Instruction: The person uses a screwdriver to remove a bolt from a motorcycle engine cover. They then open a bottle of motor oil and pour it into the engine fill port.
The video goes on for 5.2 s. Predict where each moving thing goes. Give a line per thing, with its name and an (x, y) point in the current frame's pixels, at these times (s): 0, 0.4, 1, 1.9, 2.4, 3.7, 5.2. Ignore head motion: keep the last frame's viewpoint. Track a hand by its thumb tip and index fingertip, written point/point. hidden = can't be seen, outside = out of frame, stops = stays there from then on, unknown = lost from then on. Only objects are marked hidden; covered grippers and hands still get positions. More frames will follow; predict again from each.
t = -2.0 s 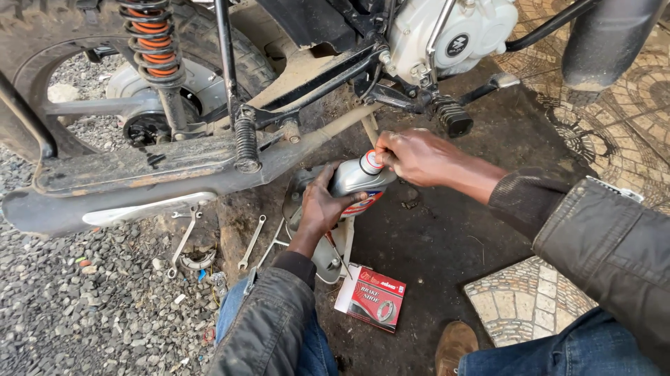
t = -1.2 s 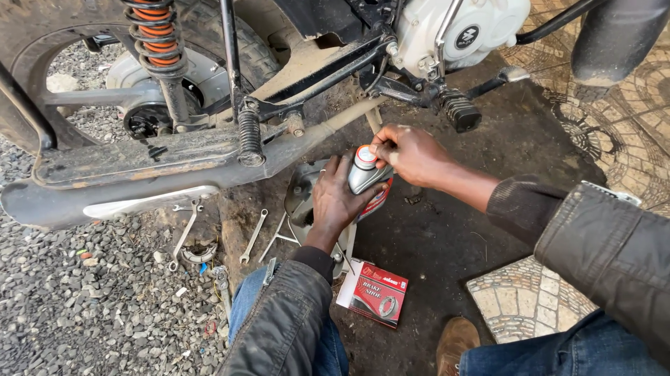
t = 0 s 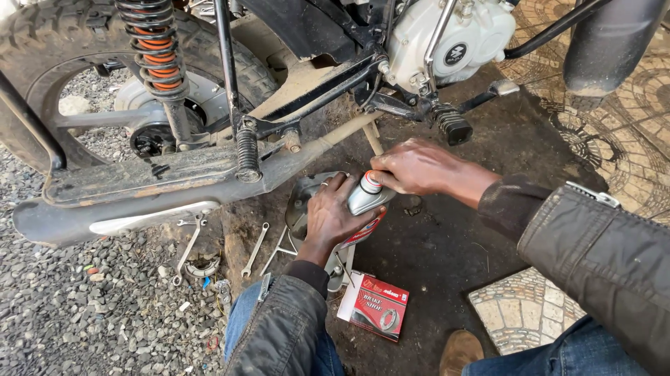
silver motor oil bottle: (365, 205) (365, 199) (368, 207) (362, 207) (335, 205) (342, 208) (390, 187)
white pull-tab bottle seal: (373, 178) (372, 178) (372, 180) (375, 168) (429, 126) (407, 159) hidden
left hand: (380, 213)/(362, 178) (381, 210)/(360, 184) (381, 216)/(363, 183) (375, 211)/(355, 179) (345, 196)/(318, 172) (350, 209)/(329, 176) (334, 201)/(338, 178)
right hand: (375, 174)/(392, 181) (368, 184)/(386, 189) (368, 163)/(381, 178) (391, 151)/(404, 169) (444, 125)/(446, 145) (422, 176)/(423, 180) (395, 195)/(411, 163)

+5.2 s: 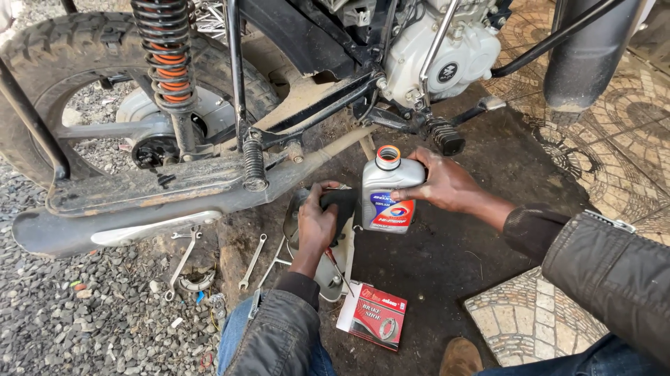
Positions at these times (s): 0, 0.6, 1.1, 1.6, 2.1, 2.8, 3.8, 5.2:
silver motor oil bottle: (388, 193) (421, 194) (480, 162) (536, 122) (548, 86) (531, 78) (518, 85) (523, 42)
black cloth: (340, 207) (383, 250) (430, 220) (473, 130) (470, 124) hidden hidden hidden
left hand: (334, 208)/(338, 186) (423, 220)/(396, 178) (487, 183)/(452, 138) (508, 127)/(487, 98) (504, 128)/(476, 116) (458, 143)/(465, 132) (475, 142)/(459, 117) (452, 128)/(445, 118)
right hand: (394, 201)/(408, 171) (431, 200)/(441, 166) (469, 188)/(473, 150) (544, 131)/(542, 94) (557, 92)/(550, 59) (546, 78)/(537, 62) (532, 77)/(526, 70) (530, 36)/(514, 23)

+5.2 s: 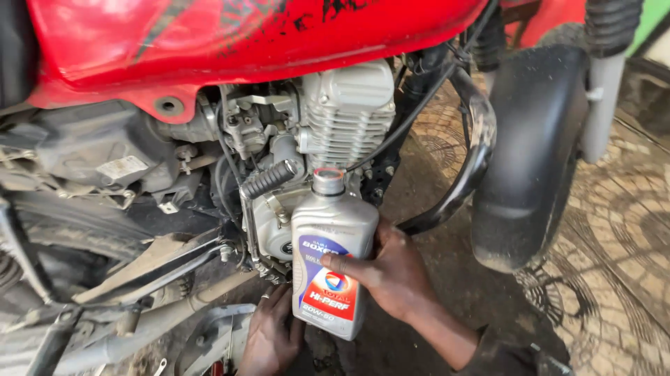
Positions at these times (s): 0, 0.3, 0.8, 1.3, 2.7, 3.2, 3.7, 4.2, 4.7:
silver motor oil bottle: (331, 257) (335, 266) (336, 272) (336, 271) (306, 260) stops
black cloth: hidden hidden outside outside (232, 350) (225, 339) (222, 335) stops
left hand: (308, 309)/(307, 290) (293, 311)/(292, 293) (293, 323)/(289, 290) (290, 297)/(285, 276) (285, 233)/(283, 240) (284, 229)/(281, 245) (286, 227)/(286, 247) stops
right hand: (325, 261)/(337, 222) (333, 265)/(340, 239) (337, 263)/(343, 247) (332, 269)/(345, 249) (330, 245)/(322, 228) (326, 248)/(318, 238) stops

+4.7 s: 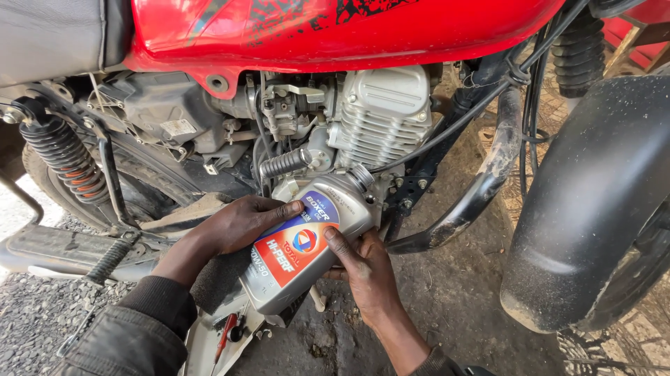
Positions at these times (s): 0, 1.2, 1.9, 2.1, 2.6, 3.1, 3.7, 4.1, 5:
left hand: (300, 204)/(299, 230) (303, 203)/(298, 229) (306, 204)/(299, 228) (305, 204)/(300, 222) (307, 203)/(299, 225) (305, 203)/(295, 230) (303, 204)/(293, 225) (303, 202)/(288, 232) (302, 203)/(286, 226)

